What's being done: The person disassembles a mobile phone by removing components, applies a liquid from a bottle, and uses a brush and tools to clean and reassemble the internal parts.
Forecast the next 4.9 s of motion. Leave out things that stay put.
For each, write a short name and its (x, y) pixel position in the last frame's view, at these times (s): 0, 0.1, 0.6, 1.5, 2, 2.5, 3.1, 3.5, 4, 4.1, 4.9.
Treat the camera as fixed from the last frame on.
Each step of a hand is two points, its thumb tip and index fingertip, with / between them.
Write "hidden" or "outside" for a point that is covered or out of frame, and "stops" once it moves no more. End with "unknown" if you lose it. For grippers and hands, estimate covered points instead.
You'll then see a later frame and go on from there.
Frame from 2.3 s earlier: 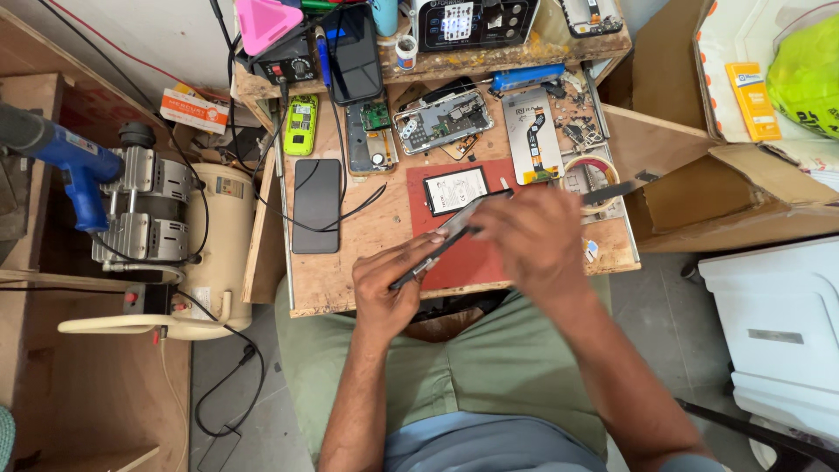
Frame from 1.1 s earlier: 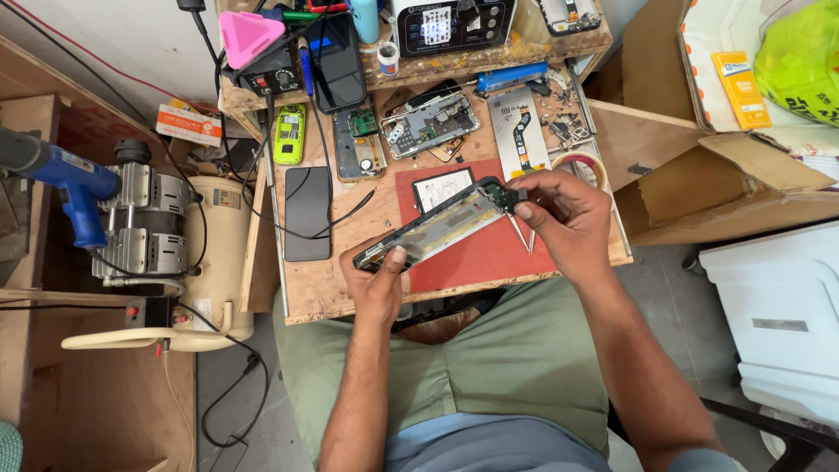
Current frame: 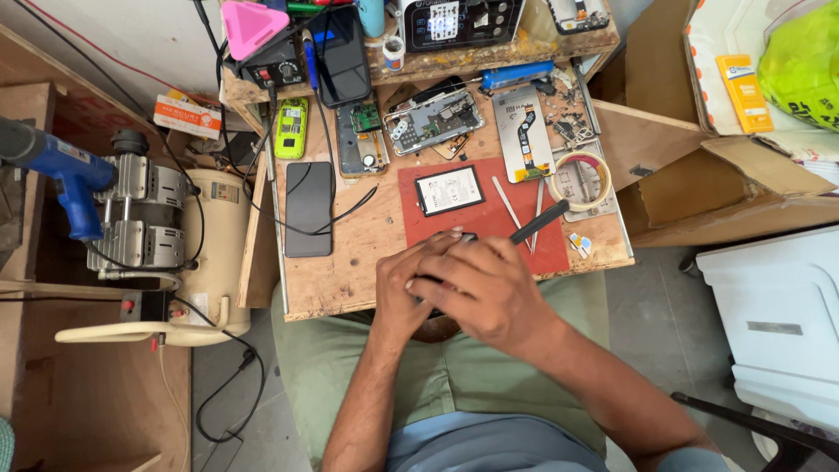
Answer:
opened smartphone chassis: (437, 273) (436, 273) (432, 255) (431, 256) (406, 251) (402, 255) (393, 268) (394, 269) (389, 271) stops
black cleaning brush: (511, 239) (514, 234) (543, 222) (540, 224) (519, 238) (503, 223) (512, 207) (500, 218) (508, 229) (503, 232) (493, 234)
left hand: (441, 270)/(451, 236) (433, 268)/(448, 234) (413, 263)/(438, 230) (413, 264)/(438, 229) (412, 254)/(409, 244) (412, 251)/(410, 240) (405, 255)/(410, 244) (396, 262)/(410, 246) (401, 259)/(409, 248) (401, 258)/(409, 247) (397, 267)/(406, 253)
right hand: (440, 285)/(423, 277) (442, 278)/(427, 272) (473, 245)/(466, 234) (470, 247)/(453, 238) (454, 251)/(449, 227) (443, 244)/(439, 226) (445, 245)/(429, 230) (444, 251)/(424, 239) (448, 258)/(433, 238) (445, 264)/(434, 241) (446, 254)/(429, 238)

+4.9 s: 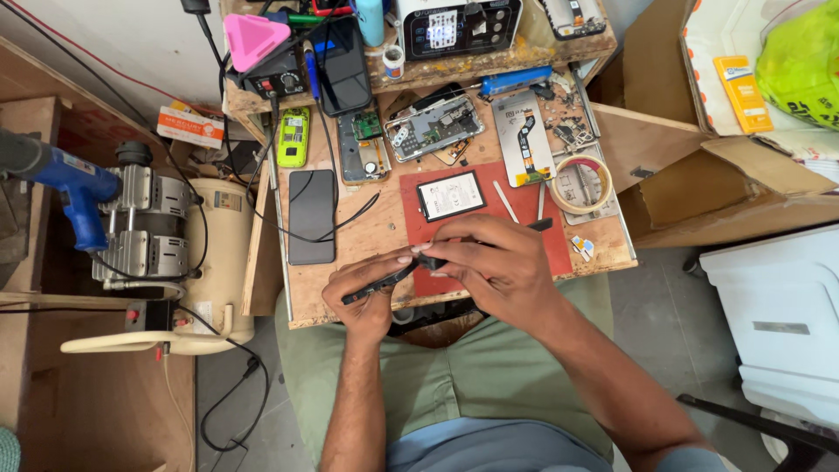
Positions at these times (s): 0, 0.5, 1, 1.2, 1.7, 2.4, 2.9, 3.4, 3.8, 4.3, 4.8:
opened smartphone chassis: (383, 281) (376, 255) (405, 233) (417, 233) (428, 237) (460, 238) (457, 237) (463, 239) (455, 243) (443, 246) (440, 246)
black cleaning brush: (482, 244) (518, 231) (515, 189) (510, 188) (515, 197) stops
silver metal tweezers: (509, 208) (509, 208) (509, 208) (509, 208) (511, 215) (489, 247) (475, 253) (473, 271) (507, 239) (575, 199) (572, 207)
left hand: (394, 271)/(403, 257) (359, 258)/(345, 245) (381, 231)/(370, 221) (397, 232)/(389, 227) (408, 250)/(411, 234) (423, 272)/(449, 237) (421, 275)/(446, 239) (425, 271)/(446, 239) (416, 269)/(437, 241) (422, 262)/(431, 242) (420, 261)/(428, 243)
right hand: (442, 258)/(423, 243) (480, 235)/(464, 213) (511, 190)/(502, 171) (519, 201)/(509, 183) (515, 232)/(520, 229) (470, 266)/(474, 248) (461, 267)/(462, 257) (446, 284)/(448, 274) (481, 252)/(486, 240) (536, 207)/(543, 198) (528, 212)/(534, 204)

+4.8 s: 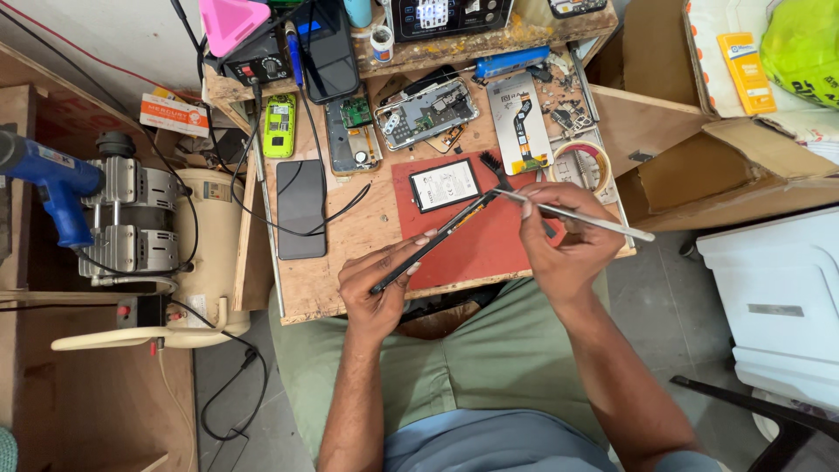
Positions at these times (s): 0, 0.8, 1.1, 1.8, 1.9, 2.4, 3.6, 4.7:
opened smartphone chassis: (434, 241) (444, 242) (439, 248) (424, 247) (420, 243) (419, 244) (422, 231) (426, 226)
black cleaning brush: (507, 185) (507, 185) (507, 185) (507, 185) (507, 185) (522, 166) (477, 243) (441, 273)
silver metal tweezers: (574, 215) (551, 249) (542, 270) (465, 230) stops
left hand: (414, 257)/(421, 239) (415, 263)/(425, 245) (410, 266)/(425, 244) (399, 264)/(400, 245) (397, 263)/(398, 245) (394, 262)/(395, 243) (391, 260)/(402, 241) (398, 259)/(410, 224)
right hand: (525, 205)/(531, 197) (495, 234)/(509, 224) (493, 230)/(508, 227) (483, 244)/(488, 240) (483, 234)/(494, 228) (523, 171)/(521, 162) (488, 244)/(454, 217) (460, 272)/(425, 244)

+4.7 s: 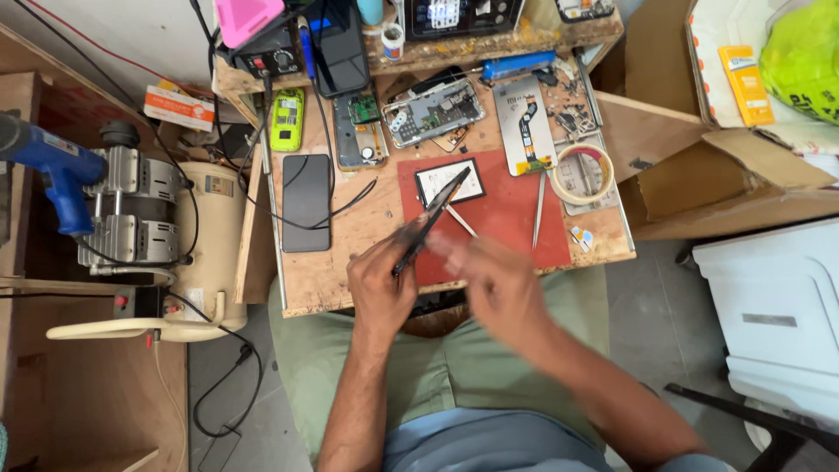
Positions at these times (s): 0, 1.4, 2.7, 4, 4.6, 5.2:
opened smartphone chassis: (431, 220) (429, 239) (429, 247) (425, 248) (408, 263) (435, 255)
black cleaning brush: (456, 256) (561, 168) (487, 238) (518, 219) (522, 206) (521, 256)
left hand: (403, 253)/(416, 218) (402, 256)/(402, 238) (433, 256)/(441, 227) (431, 254)/(436, 231) (415, 263)/(414, 241) (405, 265)/(402, 249)
right hand: (464, 266)/(431, 237) (546, 172)/(546, 145) (472, 246)/(455, 234) (498, 234)/(480, 220) (513, 221)/(497, 196) (490, 250)/(484, 228)

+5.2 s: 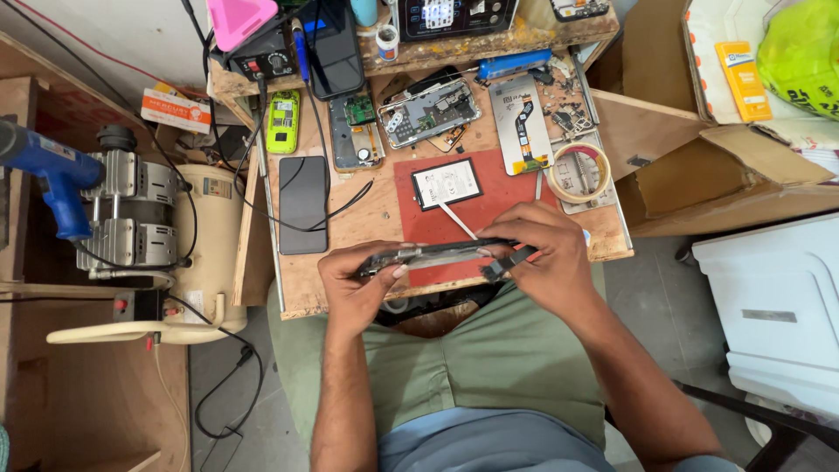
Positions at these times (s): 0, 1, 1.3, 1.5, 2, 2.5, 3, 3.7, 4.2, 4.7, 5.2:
opened smartphone chassis: (434, 254) (416, 244) (417, 253) (418, 256) (421, 257) (420, 254) (419, 255) (421, 268) (428, 280) (432, 292) (446, 296)
black cleaning brush: (519, 256) (543, 198) (519, 208) (522, 200) (528, 207) stops
left hand: (404, 265)/(401, 248) (371, 238)/(365, 234) (370, 242)/(364, 235) (371, 244)/(365, 236) (376, 244)/(371, 238) (381, 244)/(377, 242) (380, 246)/(376, 245) (388, 255)/(383, 258) (402, 260)/(398, 260) (415, 274)/(411, 271) (433, 277)/(431, 271)
right hand: (488, 249)/(483, 227) (529, 204)/(524, 187) (515, 213)/(509, 193) (515, 208)/(510, 191) (504, 213)/(501, 194) (490, 242)/(476, 222) (489, 244)/(477, 226) (489, 257)/(477, 243) (478, 273)/(471, 263) (472, 277)/(458, 258) (471, 274)/(458, 255)

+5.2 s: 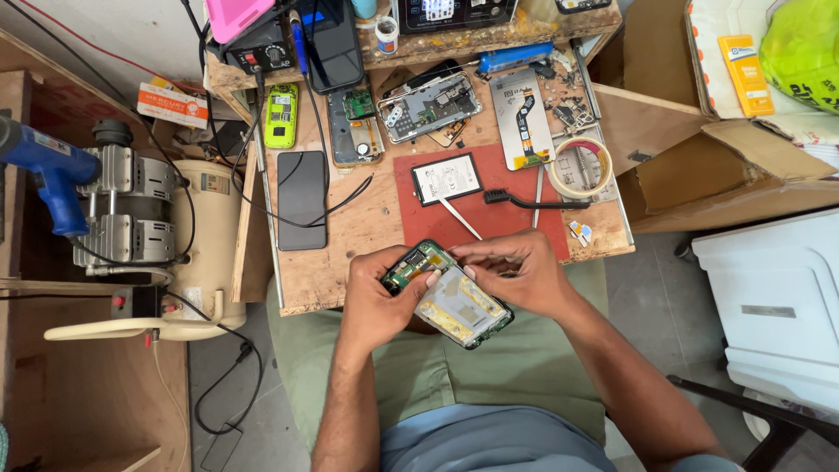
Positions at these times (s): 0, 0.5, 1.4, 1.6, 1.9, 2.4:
opened smartphone chassis: (447, 294) (447, 295) (446, 292) (446, 289) (440, 289) (426, 287)
left hand: (434, 274)/(432, 268) (437, 278)/(435, 271) (438, 283)/(436, 269) (433, 276)/(430, 261) (422, 254)/(420, 243) (392, 237)/(392, 230)
right hand: (472, 271)/(459, 252) (469, 273)/(460, 257) (468, 274)/(463, 259) (465, 280)/(457, 263) (461, 285)/(456, 278) (455, 304)/(446, 292)

